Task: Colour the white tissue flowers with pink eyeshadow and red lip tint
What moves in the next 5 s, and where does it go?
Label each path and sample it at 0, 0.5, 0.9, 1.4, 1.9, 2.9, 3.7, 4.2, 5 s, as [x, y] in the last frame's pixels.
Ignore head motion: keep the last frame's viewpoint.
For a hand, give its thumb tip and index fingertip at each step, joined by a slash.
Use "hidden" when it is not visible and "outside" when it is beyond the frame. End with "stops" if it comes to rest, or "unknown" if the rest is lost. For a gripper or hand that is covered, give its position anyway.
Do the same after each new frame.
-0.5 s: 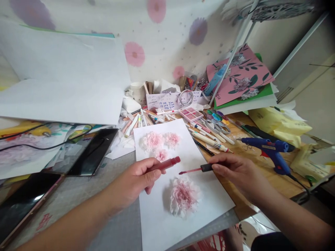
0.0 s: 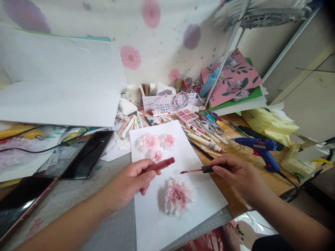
lip tint applicator wand with black cap: [202, 170] [203, 174] [203, 175] [200, 173] [194, 176] [211, 176] [219, 157] [224, 149] [290, 138]
right hand: [210, 169]/[208, 169] [212, 171]/[211, 171] [213, 171]/[211, 171] [207, 170]/[206, 169] [206, 171]/[204, 171] [220, 173]/[218, 172] [241, 153]/[236, 145] [250, 148]/[252, 139] outside

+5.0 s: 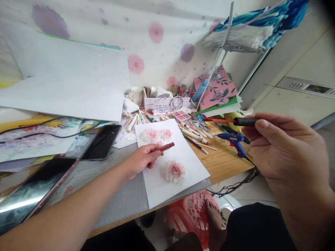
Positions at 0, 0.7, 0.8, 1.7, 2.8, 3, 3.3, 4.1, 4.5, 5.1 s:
red lip tint tube: [163, 148] [162, 149] [163, 150] [178, 165] [174, 162] [173, 160] [165, 149] [163, 149] [158, 149] [148, 141]
lip tint applicator wand with black cap: [234, 121] [269, 83] [274, 74] [219, 50] [199, 136] [195, 143] [199, 153] [201, 142] [203, 143] [220, 140]
left hand: [165, 151]/[163, 154] [164, 154]/[161, 156] [164, 154]/[161, 157] [178, 168]/[175, 170] [172, 163]/[172, 165] [173, 164]/[174, 165] [166, 151]/[167, 151] [163, 151]/[164, 153] [156, 152]/[155, 150] [144, 144]/[144, 144]
right hand: [254, 122]/[259, 117] [305, 80]/[318, 74] [314, 68]/[329, 63] [236, 48]/[240, 46] [211, 134]/[212, 133] [203, 140]/[204, 139] [207, 148]/[207, 147] [211, 139]/[211, 137] [214, 142]/[214, 138] [232, 140]/[235, 135]

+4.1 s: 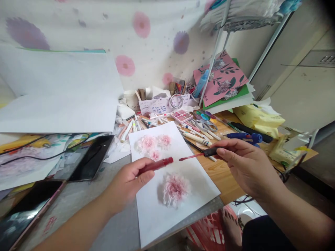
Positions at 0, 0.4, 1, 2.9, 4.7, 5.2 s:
red lip tint tube: [156, 165] [153, 162] [141, 153] [156, 166] [154, 157] [159, 161]
lip tint applicator wand with black cap: [204, 153] [206, 155] [229, 151] [201, 160] [204, 157] [207, 151]
left hand: [156, 170]/[159, 169] [150, 167]/[151, 163] [137, 159]/[138, 156] [153, 170]/[158, 162] [151, 162]/[158, 157] [153, 169]/[159, 161]
right hand: [217, 150]/[216, 146] [222, 155]/[221, 147] [247, 152]/[251, 144] [214, 154]/[215, 149] [219, 160]/[218, 153] [223, 153]/[221, 145]

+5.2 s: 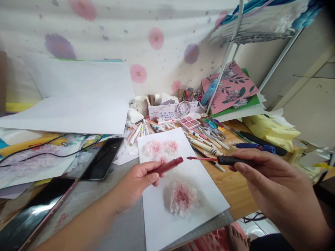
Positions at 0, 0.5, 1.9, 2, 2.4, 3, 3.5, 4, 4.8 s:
red lip tint tube: [167, 166] [174, 179] [166, 173] [167, 173] [169, 175] [168, 174] [166, 165] stops
lip tint applicator wand with black cap: [218, 160] [202, 177] [217, 182] [219, 173] [212, 172] [205, 176] [216, 197] [208, 196] [205, 194]
left hand: [162, 174]/[167, 166] [167, 182]/[173, 176] [162, 173]/[167, 174] [162, 175]/[167, 176] [163, 177]/[167, 180] [164, 177]/[170, 181] [161, 168]/[164, 175] [162, 170]/[162, 178] [162, 171]/[163, 177]
right hand: [236, 164]/[233, 155] [209, 178]/[207, 172] [230, 182]/[229, 175] [234, 175]/[232, 167] [227, 175]/[226, 168] [216, 186]/[221, 183] [232, 198]/[225, 191] [222, 199]/[214, 191] [222, 199]/[214, 191]

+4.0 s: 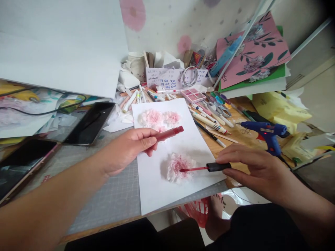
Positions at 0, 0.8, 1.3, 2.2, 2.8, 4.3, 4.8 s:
lip tint applicator wand with black cap: [207, 167] [206, 166] [205, 175] [195, 171] [196, 163] [194, 167] [199, 171]
right hand: [223, 171]/[216, 163] [225, 171]/[217, 163] [222, 175]/[213, 171] [213, 173]/[204, 167] [211, 164]/[205, 157] [211, 170]/[202, 164] [215, 173]/[207, 166]

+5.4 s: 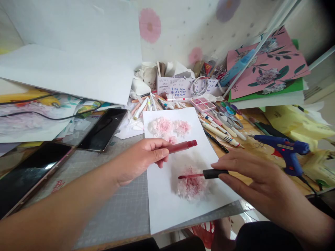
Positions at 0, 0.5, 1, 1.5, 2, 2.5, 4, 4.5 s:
lip tint applicator wand with black cap: [204, 174] [209, 164] [202, 164] [207, 161] [210, 161] [219, 172] [218, 185] [228, 179]
left hand: [173, 150]/[171, 159] [169, 146]/[168, 158] [168, 147]/[173, 152] [169, 147]/[173, 151] [170, 147]/[172, 151] [167, 147]/[168, 154] [171, 148]/[173, 151] [169, 145]/[171, 148]
right hand: [221, 175]/[213, 170] [221, 164]/[216, 159] [216, 160]/[210, 158] [220, 157]/[215, 157] [221, 160]/[217, 158] [233, 169]/[227, 167] [234, 185]/[227, 179] [243, 177]/[234, 175]

